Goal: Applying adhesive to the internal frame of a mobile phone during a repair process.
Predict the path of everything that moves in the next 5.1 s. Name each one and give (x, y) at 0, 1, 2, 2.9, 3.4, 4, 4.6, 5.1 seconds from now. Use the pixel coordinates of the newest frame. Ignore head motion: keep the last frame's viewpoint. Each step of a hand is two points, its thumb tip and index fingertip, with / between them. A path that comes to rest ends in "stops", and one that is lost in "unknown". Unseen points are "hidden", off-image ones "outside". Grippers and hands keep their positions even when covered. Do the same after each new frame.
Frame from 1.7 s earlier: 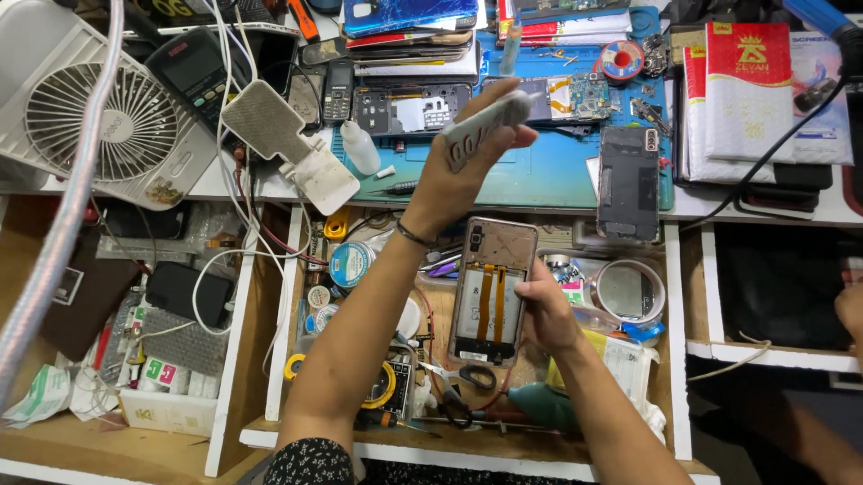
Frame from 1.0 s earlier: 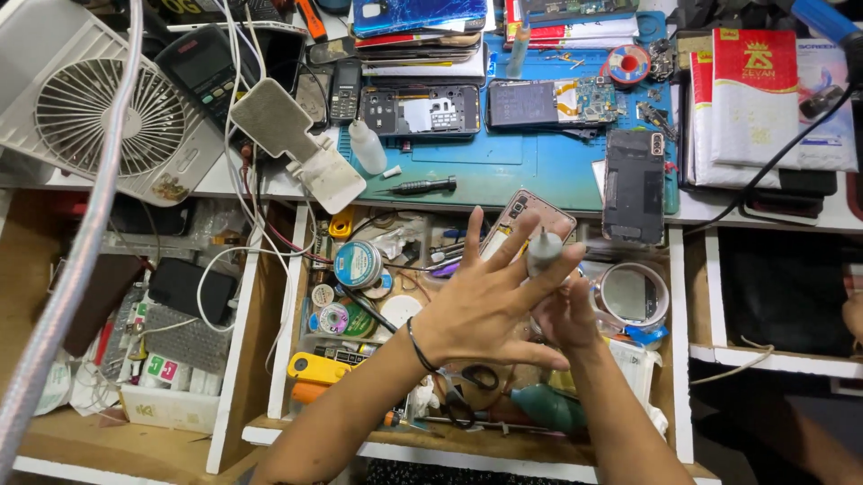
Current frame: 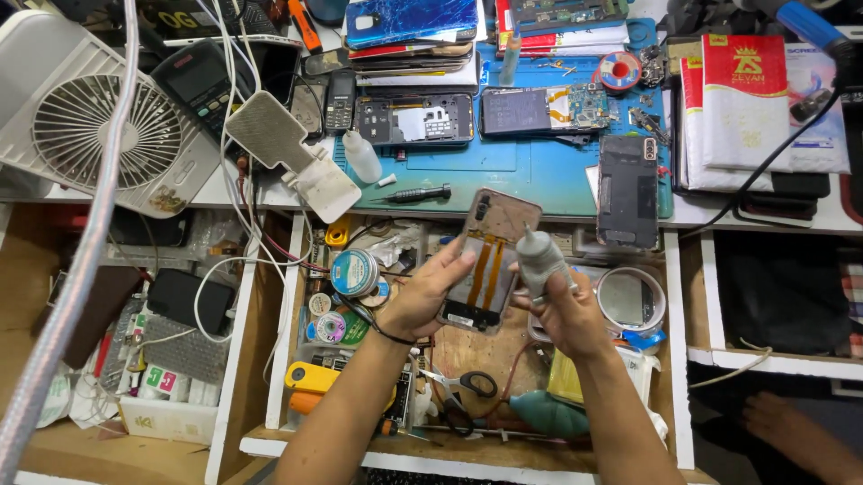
rose-gold phone with exposed battery and orange flex cables: (489, 261) (528, 277) (515, 270) stops
grey-white adhesive tube: (542, 263) (586, 260) (592, 247) (579, 244) stops
left hand: (470, 256)/(489, 227) (503, 278)/(521, 253) (496, 247)/(539, 252) (497, 253)/(535, 247) stops
right hand: (555, 275)/(529, 265) (572, 262)/(566, 296) (567, 226)/(577, 218) (563, 228)/(570, 217) (561, 227)/(568, 215) stops

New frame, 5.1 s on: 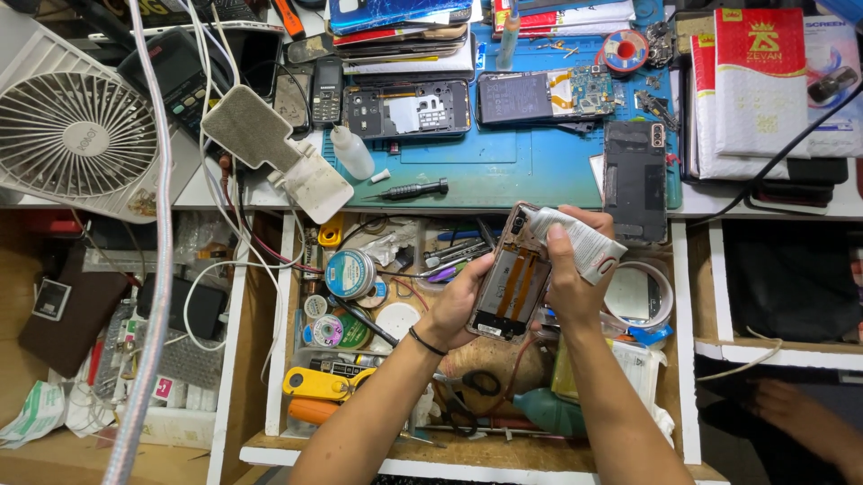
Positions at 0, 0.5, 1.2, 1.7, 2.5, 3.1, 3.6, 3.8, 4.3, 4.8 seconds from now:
grey-white adhesive tube: (576, 242) (571, 244) (566, 247) (562, 248) (555, 249) (549, 252) (546, 254) stops
left hand: (497, 253)/(537, 242) (494, 253)/(536, 246) (492, 253)/(532, 243) (492, 252)/(528, 238) (486, 248)/(525, 240) (484, 246)/(523, 239) (483, 244)/(522, 243) (479, 244)/(515, 245) stops
right hand: (558, 224)/(564, 211) (554, 226)/(558, 212) (549, 231)/(555, 215) (544, 232)/(549, 215) (532, 237)/(538, 222) (529, 239)/(535, 224) (525, 242)/(532, 227) stops

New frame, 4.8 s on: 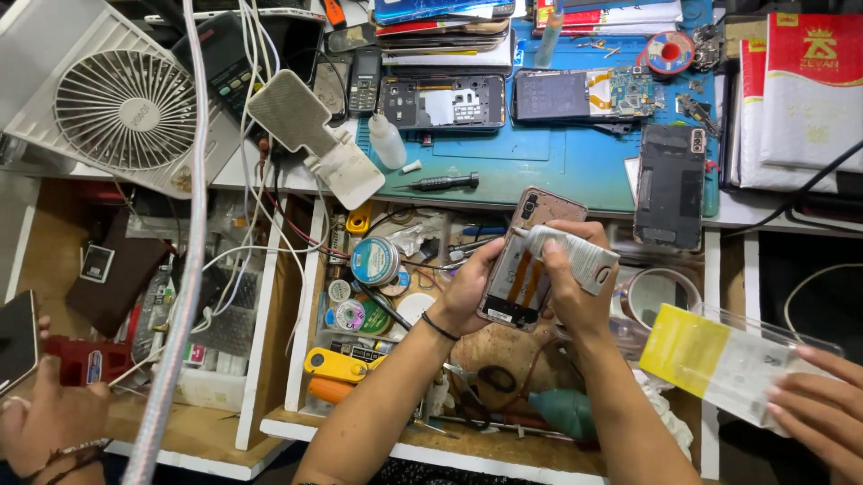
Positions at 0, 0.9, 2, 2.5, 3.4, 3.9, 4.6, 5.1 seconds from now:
grey-white adhesive tube: (570, 256) (567, 257) (565, 257) (561, 259) (554, 261) (546, 265) (548, 264) (540, 269)
left hand: (504, 240)/(540, 240) (504, 239)/(541, 242) (503, 237)/(540, 241) (500, 238)/(537, 243) (497, 234)/(534, 244) (490, 234)/(527, 237) stops
right hand: (547, 240)/(554, 223) (547, 242)/(551, 225) (547, 242)/(552, 221) (542, 245)/(546, 227) (531, 252)/(534, 232) (526, 258)/(526, 236) (524, 257)/(528, 236) (518, 263)/(518, 247)

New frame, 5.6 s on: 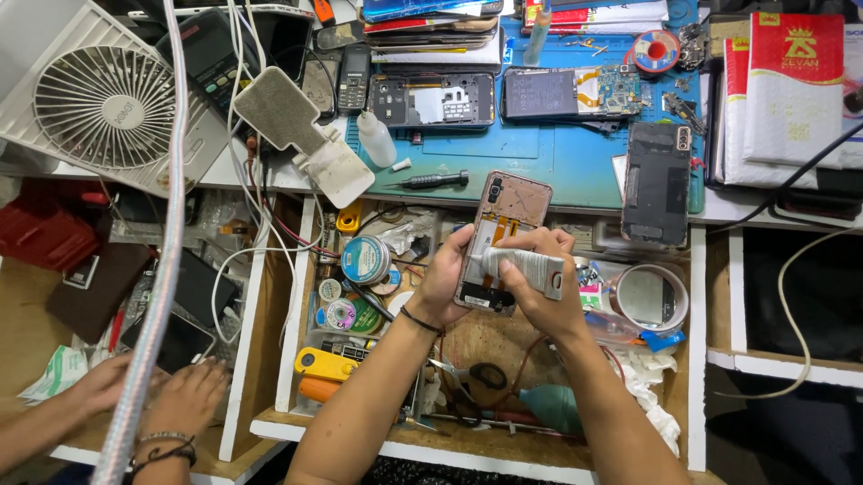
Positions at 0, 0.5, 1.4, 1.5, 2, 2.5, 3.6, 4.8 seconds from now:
grey-white adhesive tube: (522, 268) (517, 270) (512, 274) (511, 274) (515, 272) (510, 276) (508, 278) (504, 281)
right hand: (502, 264)/(502, 247) (498, 267)/(498, 248) (492, 273)/(489, 256) (491, 272)/(488, 255) (495, 268)/(494, 251) (490, 274)/(487, 257) (488, 275)/(482, 258) (483, 280)/(476, 263)

